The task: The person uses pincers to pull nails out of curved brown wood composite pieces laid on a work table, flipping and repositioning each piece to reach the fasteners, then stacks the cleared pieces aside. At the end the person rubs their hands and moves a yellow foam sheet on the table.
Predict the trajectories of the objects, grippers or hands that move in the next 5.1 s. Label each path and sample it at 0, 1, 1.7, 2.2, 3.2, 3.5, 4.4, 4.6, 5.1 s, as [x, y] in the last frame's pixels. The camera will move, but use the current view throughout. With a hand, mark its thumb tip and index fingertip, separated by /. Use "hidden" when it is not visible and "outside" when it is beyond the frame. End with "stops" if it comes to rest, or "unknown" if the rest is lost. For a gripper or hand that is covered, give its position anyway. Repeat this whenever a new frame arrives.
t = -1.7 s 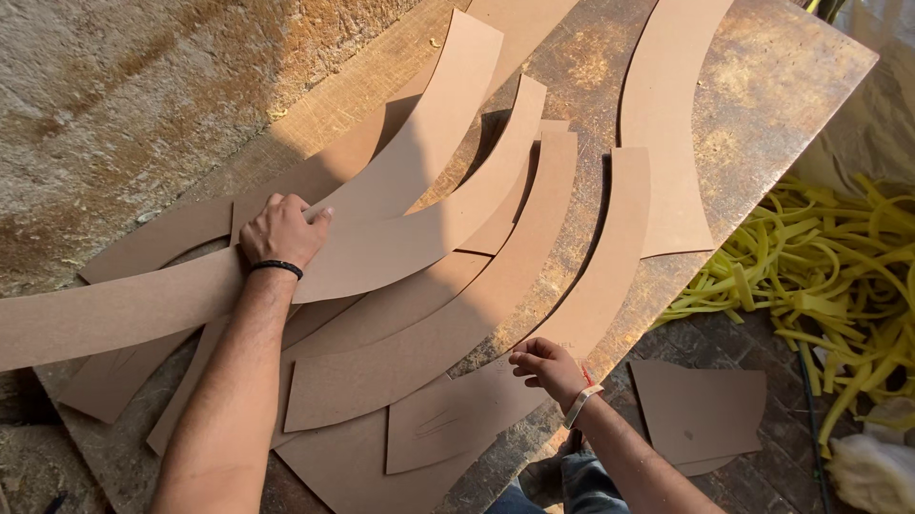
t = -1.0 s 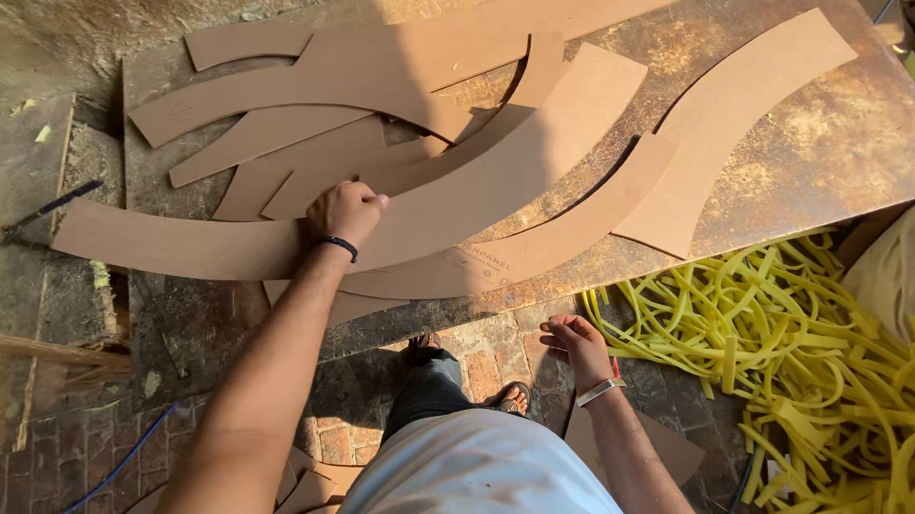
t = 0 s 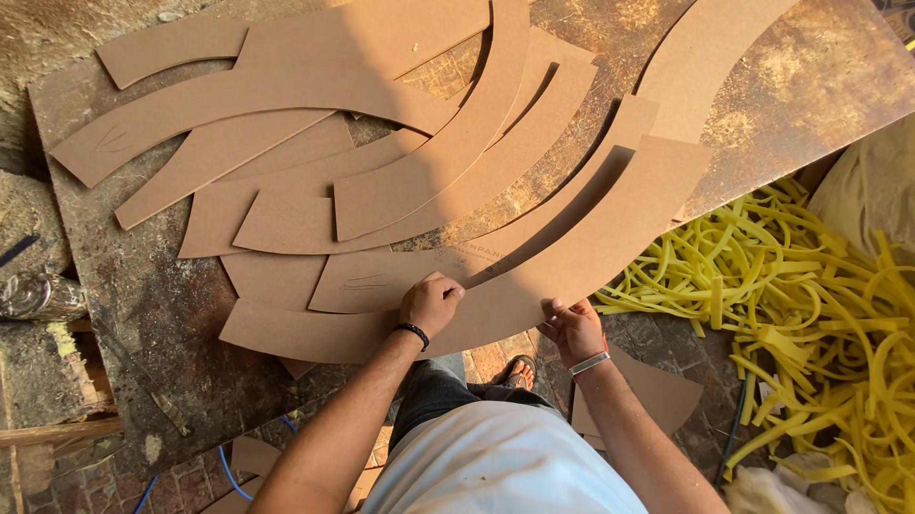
long curved brown board strip: [508, 303] [473, 250] [474, 206] [474, 206] [474, 206] [474, 206] hidden hidden [472, 272]
medium curved brown board strip: [450, 203] [450, 203] [450, 203] [484, 255] [469, 256] [469, 256] [470, 266] [463, 267] [459, 286]
narrow curved brown board strip: [460, 140] [460, 140] [472, 173] [525, 212] [506, 202] [496, 218] [525, 188] [520, 194] [555, 239]
arched brown board strip with arrow mark: [257, 89] [257, 89] [257, 89] [257, 89] [324, 65] [462, 101] [484, 241] [502, 240] [501, 282]
left hand: [460, 290]/[458, 291] [465, 322]/[464, 249] [427, 248]/[432, 183] [445, 318]/[459, 254] [447, 289]/[429, 242] [423, 262]/[385, 227] [431, 308]/[406, 246] [430, 311]/[404, 254] [432, 330]/[419, 269]
right hand: [555, 299]/[553, 295] [531, 286]/[531, 282] [499, 263]/[500, 264] [553, 216]/[559, 207] [472, 122]/[470, 69] [637, 173]/[632, 112] [497, 243]/[472, 198] [487, 260]/[467, 220] [505, 292]/[493, 263]

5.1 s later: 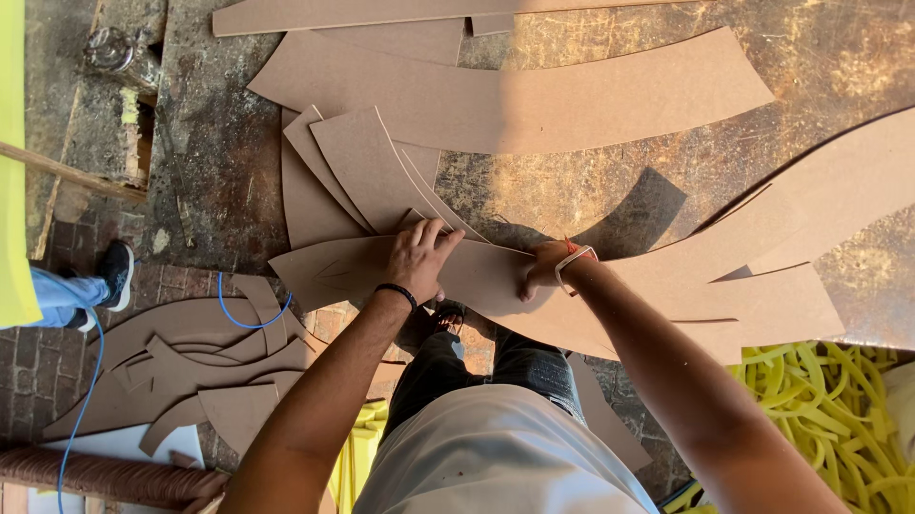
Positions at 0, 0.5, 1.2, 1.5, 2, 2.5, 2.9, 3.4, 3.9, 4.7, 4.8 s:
long curved brown board strip: [493, 293] outside outside outside hidden hidden hidden hidden hidden hidden hidden
medium curved brown board strip: [486, 271] [532, 432] outside outside outside hidden hidden hidden hidden hidden hidden
narrow curved brown board strip: [608, 283] outside outside outside outside hidden hidden hidden hidden hidden hidden
arched brown board strip with arrow mark: [529, 288] [551, 465] outside outside outside hidden hidden hidden hidden hidden hidden
wide curved brown board piece: [836, 186] [836, 186] [836, 186] [836, 186] [836, 186] [836, 186] [873, 196] [827, 238] [672, 449] [650, 422] [650, 422]
left hand: [439, 295]/[459, 232] [493, 348]/[519, 308] [536, 510]/[557, 506] [535, 513]/[562, 500] [504, 460]/[519, 439] [500, 337]/[507, 314] [520, 257]/[529, 240] [557, 262]/[568, 250] [571, 369]/[581, 359] [447, 285]/[446, 262] [420, 265]/[417, 240]
right hand: [526, 301]/[534, 264] [538, 484]/[565, 456] outside outside outside [625, 420]/[631, 413] [706, 290]/[763, 317] [711, 318]/[719, 344] outside [559, 338]/[567, 329] [529, 297]/[540, 286]

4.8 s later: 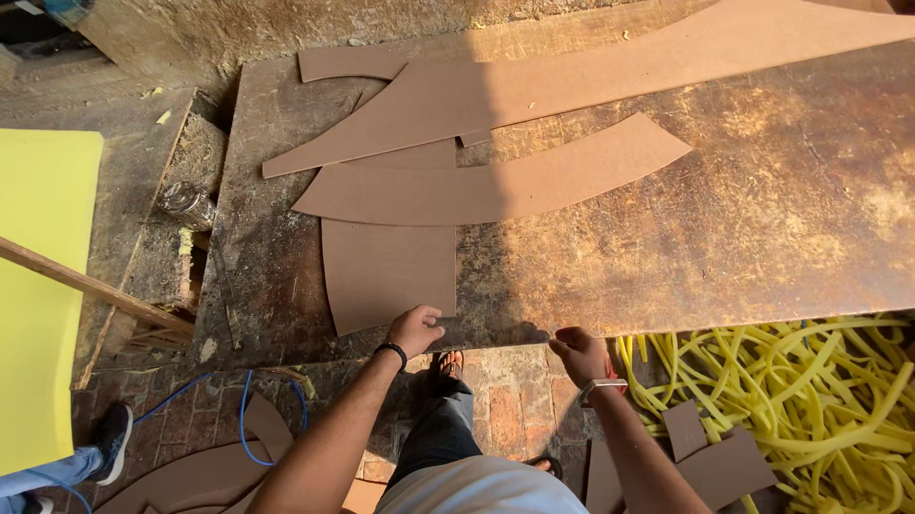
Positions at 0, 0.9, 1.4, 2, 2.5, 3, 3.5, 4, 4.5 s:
large long brown board with pointed peaks: [579, 79] [567, 93] [579, 117] [621, 168] [646, 383] outside outside outside outside
left hand: [447, 328]/[440, 309] [378, 179]/[354, 127] [360, 165]/[355, 191] [365, 206]/[359, 232] unknown
right hand: [550, 338]/[557, 330] [521, 232]/[522, 240] [551, 259]/[571, 263] [534, 230]/[531, 231] [708, 487]/[686, 459] outside outside outside [616, 380]/[615, 376]

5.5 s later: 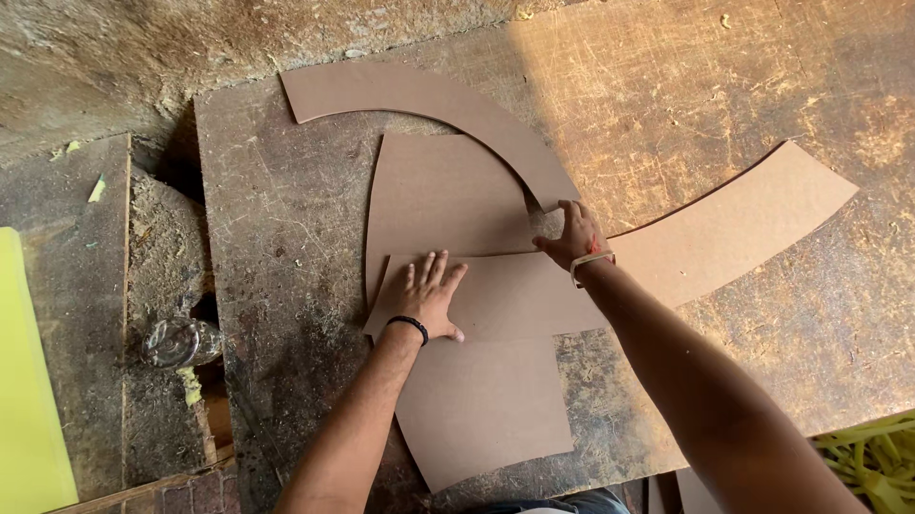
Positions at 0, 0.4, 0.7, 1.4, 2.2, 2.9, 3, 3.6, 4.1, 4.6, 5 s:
long wide curved brown board piece: [622, 278] [624, 272] [636, 287] [650, 358] outside outside outside hidden hidden hidden hidden
short arched brown board strip: [450, 100] [449, 118] [594, 180] [589, 249] outside outside outside hidden hidden hidden hidden
broad brown panel with one curved edge: [465, 307] [465, 307] [465, 307] [465, 307] [465, 307] [465, 307] [465, 307] [465, 307] [432, 261] [483, 297] [811, 412]
left hand: [460, 340]/[460, 262] [462, 341]/[466, 262] [485, 348]/[465, 293] [555, 394]/[520, 394] outside outside outside [452, 408]/[423, 387] [432, 388]/[383, 375] [447, 386]/[443, 393] [664, 461]/[640, 455]
right hand: [535, 241]/[565, 201] [530, 236]/[566, 208] [572, 350]/[615, 352] [614, 417]/[626, 431] outside outside outside [530, 392]/[537, 358] [490, 358]/[529, 319] [580, 335]/[582, 343] [812, 503]/[787, 510]

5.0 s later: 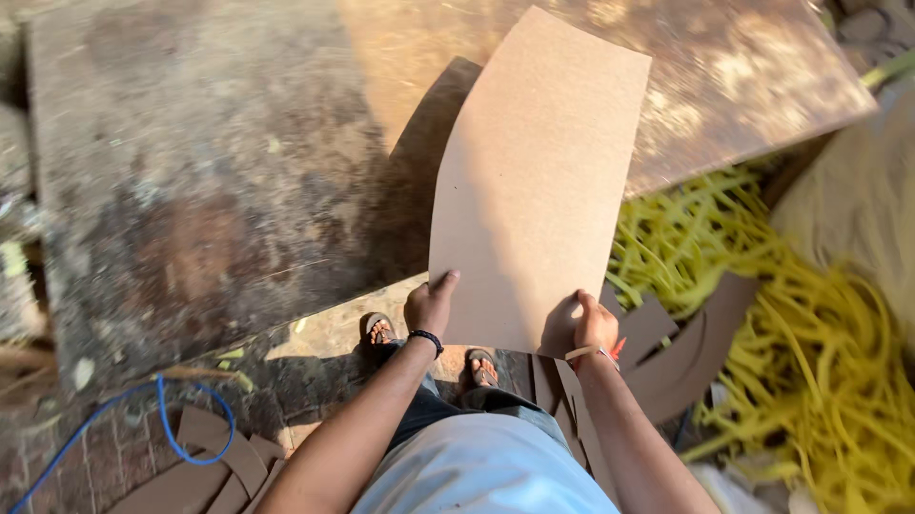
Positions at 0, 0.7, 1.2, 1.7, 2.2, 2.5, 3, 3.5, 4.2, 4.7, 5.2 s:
broad brown panel with one curved edge: [536, 193] [773, 412] [699, 377] hidden hidden hidden hidden hidden hidden hidden hidden
left hand: [454, 274]/[448, 285] [625, 394]/[610, 367] [434, 291]/[437, 292] [222, 273]/[239, 244] [216, 268]/[239, 218] [262, 262]/[254, 218] [266, 256]/[291, 241] [240, 259]/[273, 249] [77, 310]/[131, 287] outside/[18, 359] [33, 365]/[5, 337]
right hand: [584, 294]/[575, 311] [742, 495]/outside [532, 274]/[548, 263] [158, 334]/[145, 269] [155, 297]/[161, 222] [199, 311]/[186, 235] [231, 317]/[210, 253] [197, 287]/[185, 264] [116, 290]/[119, 296] outside outside

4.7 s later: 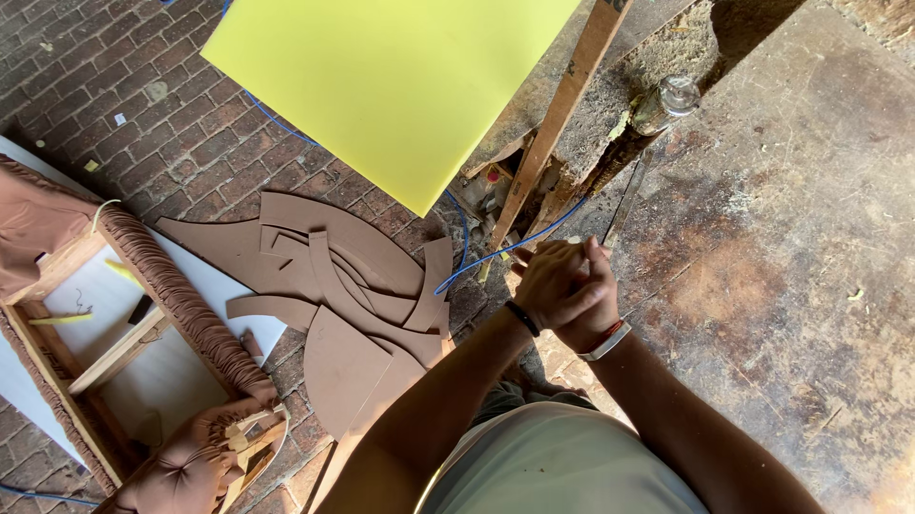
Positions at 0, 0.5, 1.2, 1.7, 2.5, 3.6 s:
left hand: [602, 285]/[600, 255] [638, 303]/[626, 245] [739, 309]/[702, 251] [793, 298]/[729, 238] [812, 341]/[761, 283] [589, 236]/[586, 217]
right hand: [601, 240]/[539, 248] [670, 263]/[586, 241] [808, 334]/[732, 278] [888, 399]/[795, 316] [874, 383]/[779, 318] [683, 244]/[666, 243]

